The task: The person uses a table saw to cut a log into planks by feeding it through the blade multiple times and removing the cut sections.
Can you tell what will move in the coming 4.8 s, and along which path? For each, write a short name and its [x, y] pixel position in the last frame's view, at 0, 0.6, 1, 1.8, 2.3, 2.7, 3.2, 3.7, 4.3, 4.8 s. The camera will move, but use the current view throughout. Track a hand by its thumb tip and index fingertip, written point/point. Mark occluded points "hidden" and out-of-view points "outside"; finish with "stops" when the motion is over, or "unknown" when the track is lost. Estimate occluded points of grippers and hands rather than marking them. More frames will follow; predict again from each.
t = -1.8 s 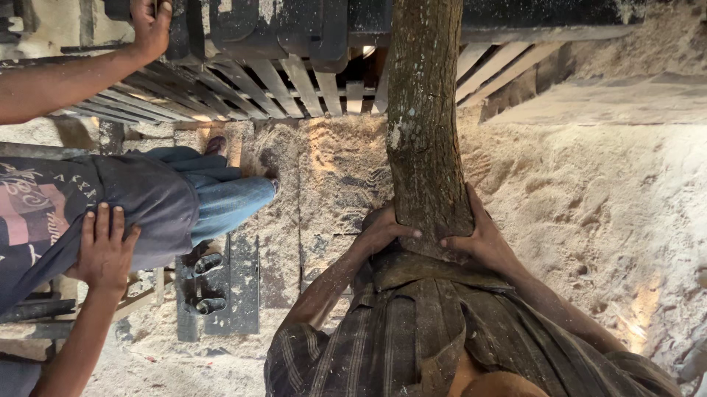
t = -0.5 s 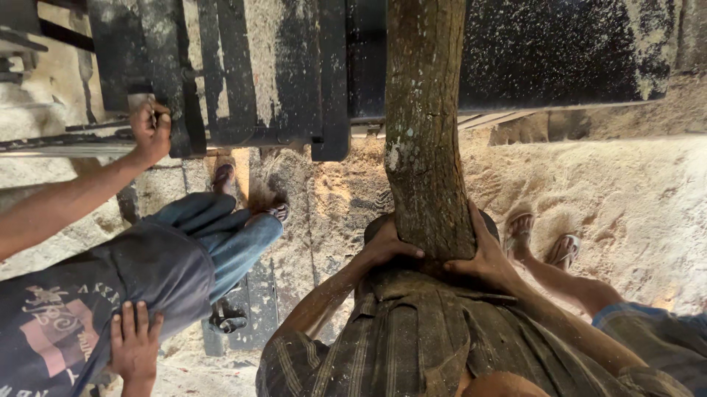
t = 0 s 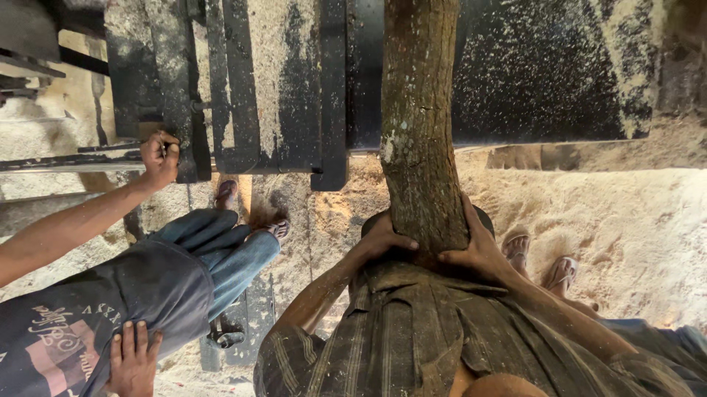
rough dark-barked log: [422, 127] [420, 74] [420, 58] [412, 17] outside outside outside outside [481, 31] [434, 126]
left hand: [414, 248]/[415, 213] [415, 178]/[405, 150] [415, 148]/[404, 128] [403, 85]/[394, 65] [394, 53]/[365, 25] [312, 64]/[281, 47] [291, 59]/[262, 38] [277, 50]/[254, 35] [425, 88]/[404, 70] [411, 206]/[403, 188]
right hand: [441, 258]/[466, 191] [439, 185]/[465, 119] [444, 150]/[464, 87] [437, 77]/[453, 18] [440, 22]/outside outside outside outside [480, 40]/outside [421, 180]/[459, 127]

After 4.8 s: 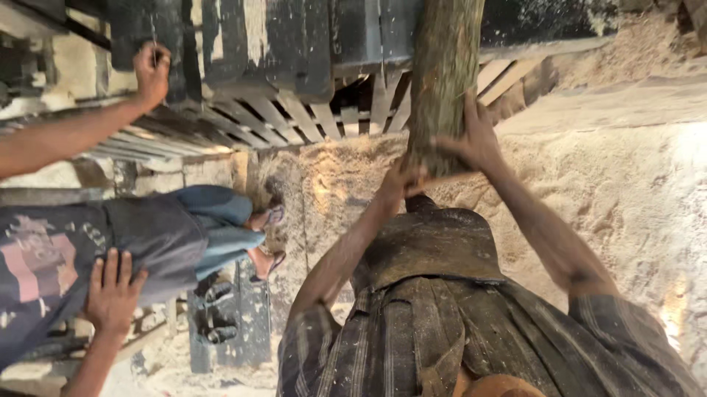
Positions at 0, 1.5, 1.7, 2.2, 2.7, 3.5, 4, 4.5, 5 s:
rough dark-barked log: [444, 88] [427, 129] [426, 120] [430, 103] [439, 63] [441, 13] [429, 10] outside outside
left hand: [420, 171]/[411, 156] [431, 275]/[402, 213] [429, 267]/[401, 210] [429, 242]/[396, 183] [441, 202]/[406, 149] [443, 131]/[418, 87] [436, 117]/[397, 70] [419, 89]/[391, 37] [425, 22]/outside
right hand: [431, 143]/[472, 87] [426, 242]/[452, 176] [425, 236]/[452, 173] [425, 213]/[454, 153] [436, 174]/[464, 115] [437, 97]/[468, 40] [426, 98]/[456, 52] [425, 56]/[454, 13] outside

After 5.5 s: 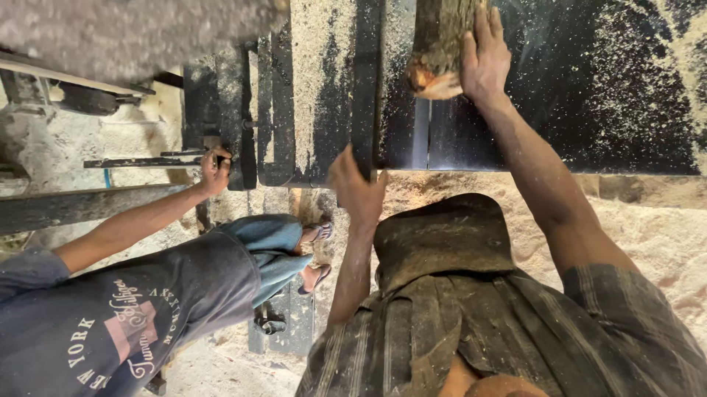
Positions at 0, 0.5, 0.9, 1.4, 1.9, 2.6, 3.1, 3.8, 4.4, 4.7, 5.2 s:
rough dark-barked log: [442, 46] hidden hidden hidden hidden [441, 218] [425, 236] [425, 209] [424, 182] [425, 169] [429, 144]
long black guide board: [367, 88] [368, 125] [393, 203] [373, 115] [355, 101] stops
left hand: [387, 170]/[347, 146] [384, 208]/[352, 182] [392, 303]/[392, 276] [376, 205]/[345, 181] [441, 176]/[442, 171] [407, 272]/[438, 275] [410, 362]/[398, 312] [416, 361]/[400, 292] [406, 315]/[399, 250] [405, 297]/[393, 232] [154, 358]/[168, 326]
right hand: [467, 32]/[485, 1] [449, 55]/[476, 28] [392, 279]/[408, 233] [375, 127]/[395, 69] unknown

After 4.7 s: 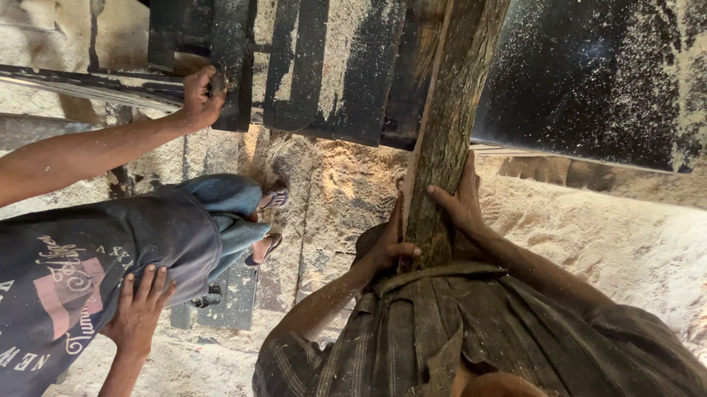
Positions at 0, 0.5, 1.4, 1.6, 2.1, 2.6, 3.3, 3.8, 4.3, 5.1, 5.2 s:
rough dark-barked log: [451, 127] [465, 103] [449, 58] [447, 68] [449, 82] [452, 68] [445, 9] outside hidden hidden hidden
left hand: [416, 253]/[403, 190] [108, 306]/[128, 270] [223, 57]/[219, 53] [268, 114]/[254, 95] [437, 193]/[405, 135] [441, 180]/[407, 118] [446, 65]/outside outside [415, 65]/[393, 2] [404, 108]/[382, 51] [405, 108]/[383, 52]
right hand: [429, 191]/[474, 151] [438, 144]/[491, 107] [418, 164]/[456, 141] [419, 159]/[452, 138] [427, 152]/[455, 137] [431, 137]/[458, 126] [450, 17]/[471, 11] [489, 96]/[531, 69] [495, 101]/[536, 74] [568, 55]/[597, 51] [594, 52]/[617, 50]

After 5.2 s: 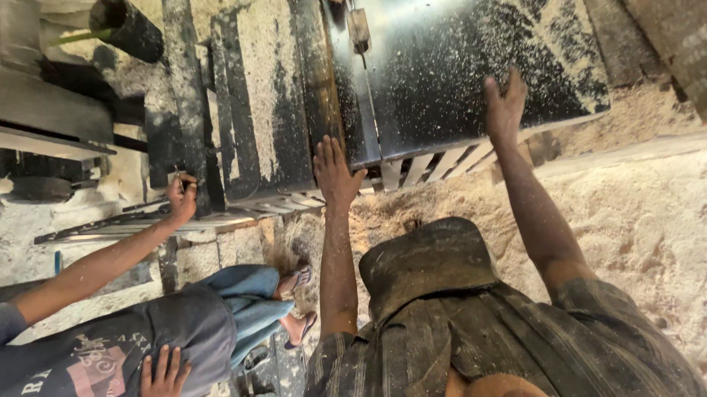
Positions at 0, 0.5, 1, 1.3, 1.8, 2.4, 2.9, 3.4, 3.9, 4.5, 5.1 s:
rough dark-barked log: hidden [474, 62] [452, 143] [407, 248] [372, 258] [341, 204] [335, 106] [341, 102] [341, 46] hidden hidden
smoother grey-brown log with pale marks: [674, 46] hidden hidden hidden hidden hidden hidden [696, 142] [569, 137] [497, 141] [415, 187]
left hand: [366, 171]/[331, 138] [370, 180]/[334, 149] [424, 260]/[387, 224] [427, 354]/[416, 330] [403, 366]/[364, 330] [359, 304]/[349, 277] [349, 186]/[331, 147] [350, 189]/[329, 160] [352, 185]/[332, 162] [433, 208]/[423, 184] [402, 206]/[435, 196]
right hand: [487, 80]/[515, 67] [477, 60]/[521, 30] [432, 176]/[458, 146] [418, 333]/[443, 277] [387, 324]/[404, 267] [394, 255]/[396, 220] [606, 182]/[606, 181] outside [599, 191]/[638, 176] [508, 186]/[554, 140] [411, 238]/[442, 183]

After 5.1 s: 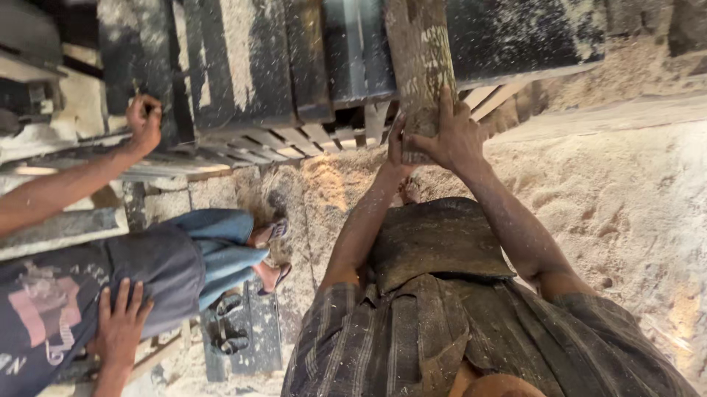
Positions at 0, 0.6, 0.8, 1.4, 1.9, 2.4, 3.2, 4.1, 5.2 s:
smoother grey-brown log with pale marks: [422, 77] [406, 160] [403, 172] [399, 149] [402, 132] [399, 120] [402, 82] [407, 44] [401, 5]
left hand: [402, 113]/[434, 111] [386, 236]/[401, 229] [396, 270]/[396, 243] [408, 267]/[399, 222] [407, 251]/[397, 210] [404, 237]/[394, 197] [404, 191]/[400, 158] [411, 127]/[400, 108] [407, 71]/[393, 65]
right hand: [410, 143]/[448, 83] [400, 259]/[443, 200] [401, 281]/[442, 216] [403, 254]/[439, 195] [400, 238]/[438, 180] [400, 223]/[437, 166] [400, 175]/[435, 121] [411, 113]/[441, 60] [408, 56]/[433, 3]

